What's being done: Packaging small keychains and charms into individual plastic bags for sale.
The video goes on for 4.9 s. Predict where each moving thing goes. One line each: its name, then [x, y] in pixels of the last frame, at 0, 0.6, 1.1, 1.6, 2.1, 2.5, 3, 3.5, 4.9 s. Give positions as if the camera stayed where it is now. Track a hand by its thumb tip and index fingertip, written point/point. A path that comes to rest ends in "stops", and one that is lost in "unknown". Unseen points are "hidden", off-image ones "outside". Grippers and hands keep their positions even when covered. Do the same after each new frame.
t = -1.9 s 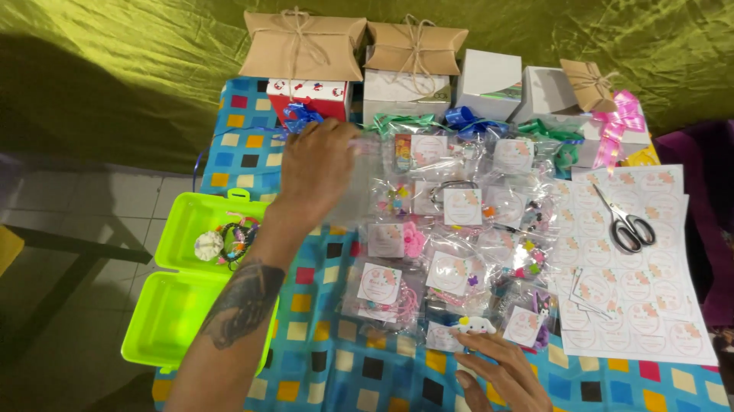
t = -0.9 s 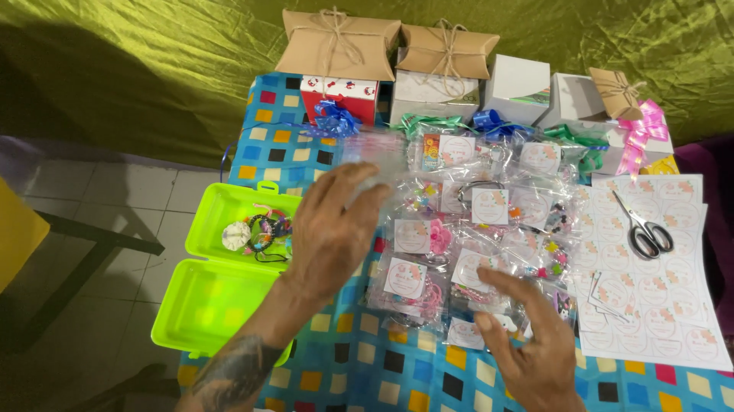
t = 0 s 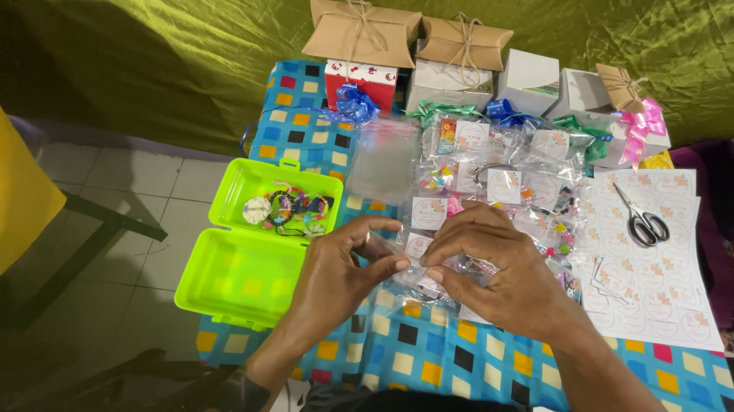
clear plastic bag: [407, 270] [386, 307] [366, 302] [365, 293] [366, 280] [385, 273] [409, 276] [420, 286] [511, 324]
black bead bracelet: [281, 208] [281, 208] [281, 208] [292, 216] [335, 195] [395, 219] [410, 253] hidden [495, 339]
left hand: [408, 261]/[402, 229] [375, 298]/[373, 299] [346, 279]/[341, 280] [349, 283]/[341, 290] [335, 265]/[346, 258] [353, 260]/[359, 262] [376, 272]/[387, 269] [393, 279]/[400, 276] [485, 331]/[486, 317]
right hand: [425, 271]/[425, 268] [402, 296]/[406, 295] [341, 231]/[331, 221] [306, 200]/[289, 196] [354, 199]/[346, 177] [418, 225]/[414, 204] [421, 261]/[411, 242] [416, 312]/[420, 271] [612, 286]/[621, 264]

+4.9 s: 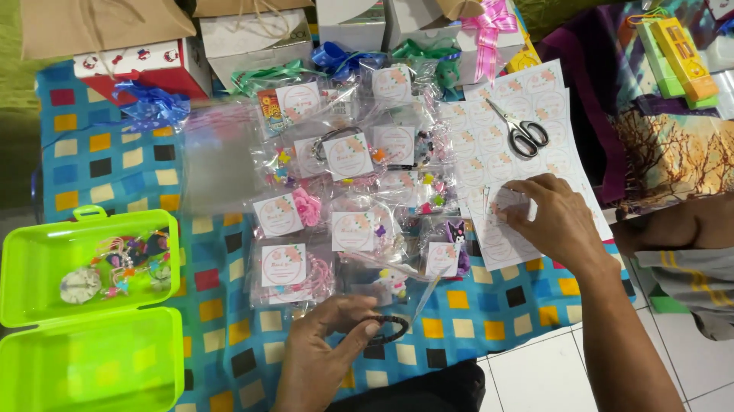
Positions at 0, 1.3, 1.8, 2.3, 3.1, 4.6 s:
clear plastic bag: [401, 303] [417, 295] [393, 312] [384, 327] [361, 362] [359, 326]
black bead bracelet: [385, 328] [391, 326] [358, 346] [344, 365] [323, 406] [333, 343]
floral thank-you card: [508, 206] [410, 288] [418, 274] [420, 297] [355, 367] [357, 325]
left hand: [376, 322]/[376, 304] [388, 320]/[395, 298] [365, 332]/[371, 321] [358, 345]/[362, 331] [350, 366]/[340, 376] [351, 339]/[332, 283]
right hand: [504, 214]/[509, 185] [422, 296]/[424, 279] [428, 266]/[427, 254] [442, 289]/[439, 291] [374, 362]/[374, 356] [373, 318]/[373, 325]

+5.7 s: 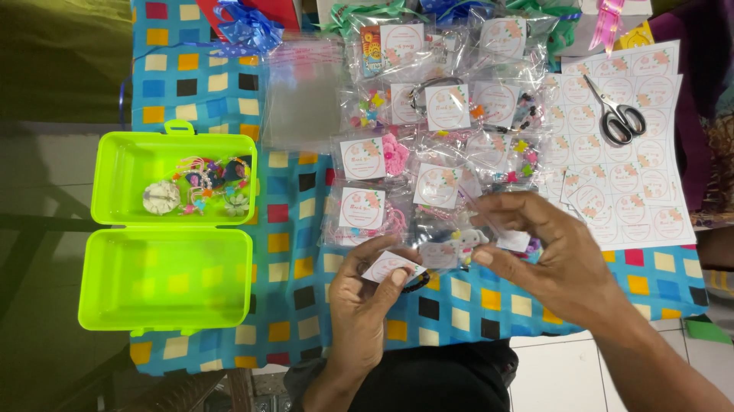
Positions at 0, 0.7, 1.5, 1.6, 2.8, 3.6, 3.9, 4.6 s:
clear plastic bag: [427, 254] [429, 276] [427, 262] [431, 265] [423, 275] [416, 243] [363, 167] [394, 97]
black bead bracelet: [406, 278] [432, 296] [438, 277] [441, 279] [431, 282] [427, 248] [372, 175] [391, 103]
floral thank-you card: [391, 270] [422, 295] [425, 281] [427, 282] [422, 277] [416, 242] [366, 162] [396, 93]
left hand: [403, 270]/[397, 241] [404, 281]/[409, 271] [397, 267]/[378, 249] [403, 273]/[401, 260] [422, 275]/[414, 265] [414, 244]/[402, 239] [367, 178]/[327, 138] [391, 96]/[366, 48]
right hand: [478, 254]/[477, 205] [458, 268]/[449, 269] [465, 257]/[464, 247] [465, 260]/[462, 248] [441, 272]/[435, 261] [440, 245]/[436, 249] [462, 251]/[453, 243] [470, 268]/[459, 260]

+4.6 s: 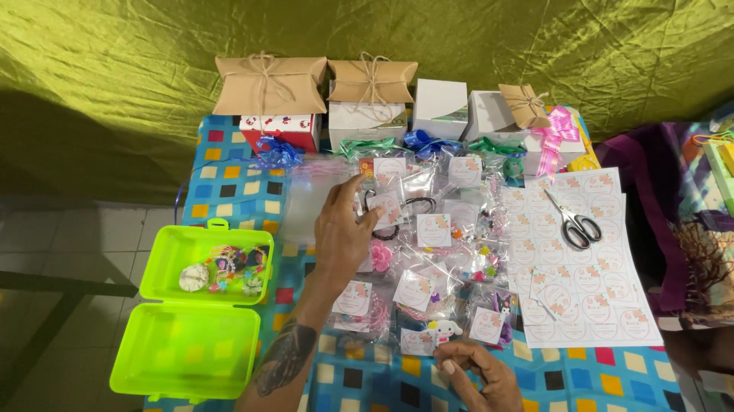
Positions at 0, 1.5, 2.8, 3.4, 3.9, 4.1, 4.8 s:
clear plastic bag: hidden [314, 203] [314, 203] [314, 203] [320, 195] [321, 191] [332, 352]
left hand: [380, 211]/[363, 177] [353, 336]/[334, 307] [316, 324]/[318, 304] [311, 320]/[315, 298] [327, 231]/[332, 216] [309, 221]/[320, 222] [376, 409]/[384, 382]
right hand: [447, 360]/[440, 351] [417, 369]/[408, 353] [381, 392]/[376, 383] [386, 389]/[379, 385] [390, 388]/[384, 383] [389, 390]/[383, 384] outside/[395, 352]

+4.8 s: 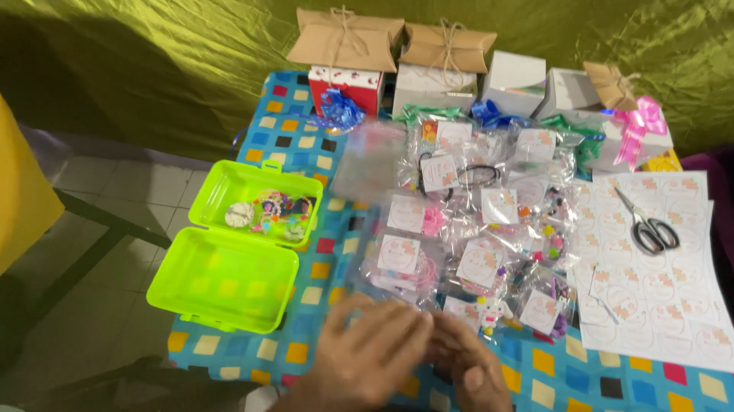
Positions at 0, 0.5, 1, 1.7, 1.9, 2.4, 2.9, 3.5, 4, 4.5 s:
clear plastic bag: [384, 269] [387, 320] [371, 335] [347, 336] [347, 327] [341, 328] [354, 314] [388, 350] [384, 347] [426, 324]
pink bracelet with colorful beads: hidden hidden hidden [261, 210] [261, 210] [271, 202] [360, 261] [401, 344] [393, 353] [421, 343]
left hand: [420, 345]/[429, 323] [383, 329]/[374, 272] [375, 335]/[367, 291] [340, 308]/[342, 304] [340, 305]/[345, 307] [341, 306]/[345, 314] [350, 330]/[353, 330] [367, 351]/[378, 347] [365, 356]/[379, 347] [406, 358]/[409, 353]
right hand: [471, 372]/[433, 314] [416, 350]/[412, 341] [392, 343]/[392, 343] [340, 256]/[345, 261] [300, 207]/[308, 213] [284, 192]/[287, 193] [399, 273]/[394, 252] [422, 357]/[408, 348] [420, 382]/[421, 370] [647, 298]/[641, 289]

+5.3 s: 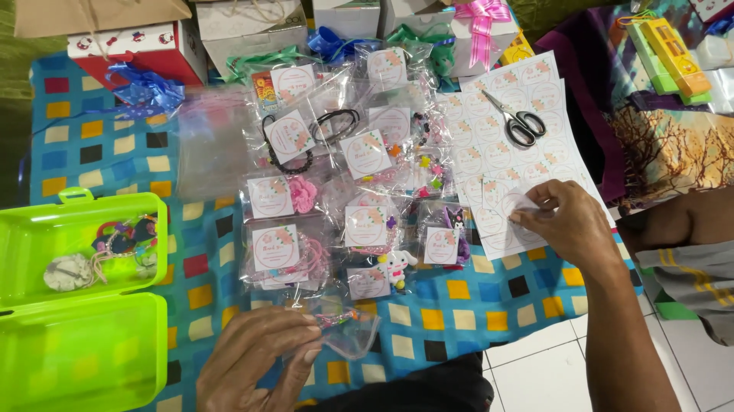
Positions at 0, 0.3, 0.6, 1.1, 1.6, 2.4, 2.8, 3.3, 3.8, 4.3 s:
clear plastic bag: [342, 328] [336, 334] [344, 330] [327, 343] [297, 350] [279, 338] [312, 305] [331, 295] [359, 313] [364, 342]
pink bracelet with colorful beads: [335, 319] [328, 323] [333, 326] [300, 341] [286, 344] [267, 349] [278, 336] [326, 328] [355, 326] [350, 345]
floral thank-you card: [525, 213] [536, 198] [474, 244] [324, 337] [311, 342] [290, 350] [307, 334] [335, 326] [358, 325] [371, 347]
left hand: [314, 342]/[321, 335] [307, 349]/[315, 343] [323, 353]/[323, 341] [301, 368]/[301, 357] [256, 356]/[264, 344] [298, 367]/[277, 282] [297, 338]/[301, 329] [287, 310]/[302, 301] [322, 334]/[315, 313] [362, 346]/[346, 312]
right hand: [513, 216]/[532, 203] [536, 208]/[548, 194] [486, 242]/[484, 232] [331, 339]/[332, 333] [294, 346]/[301, 335] [299, 361]/[333, 343] [339, 342]/[335, 295] [374, 302]/[396, 286] [404, 308]/[401, 298] [408, 321]/[404, 312]

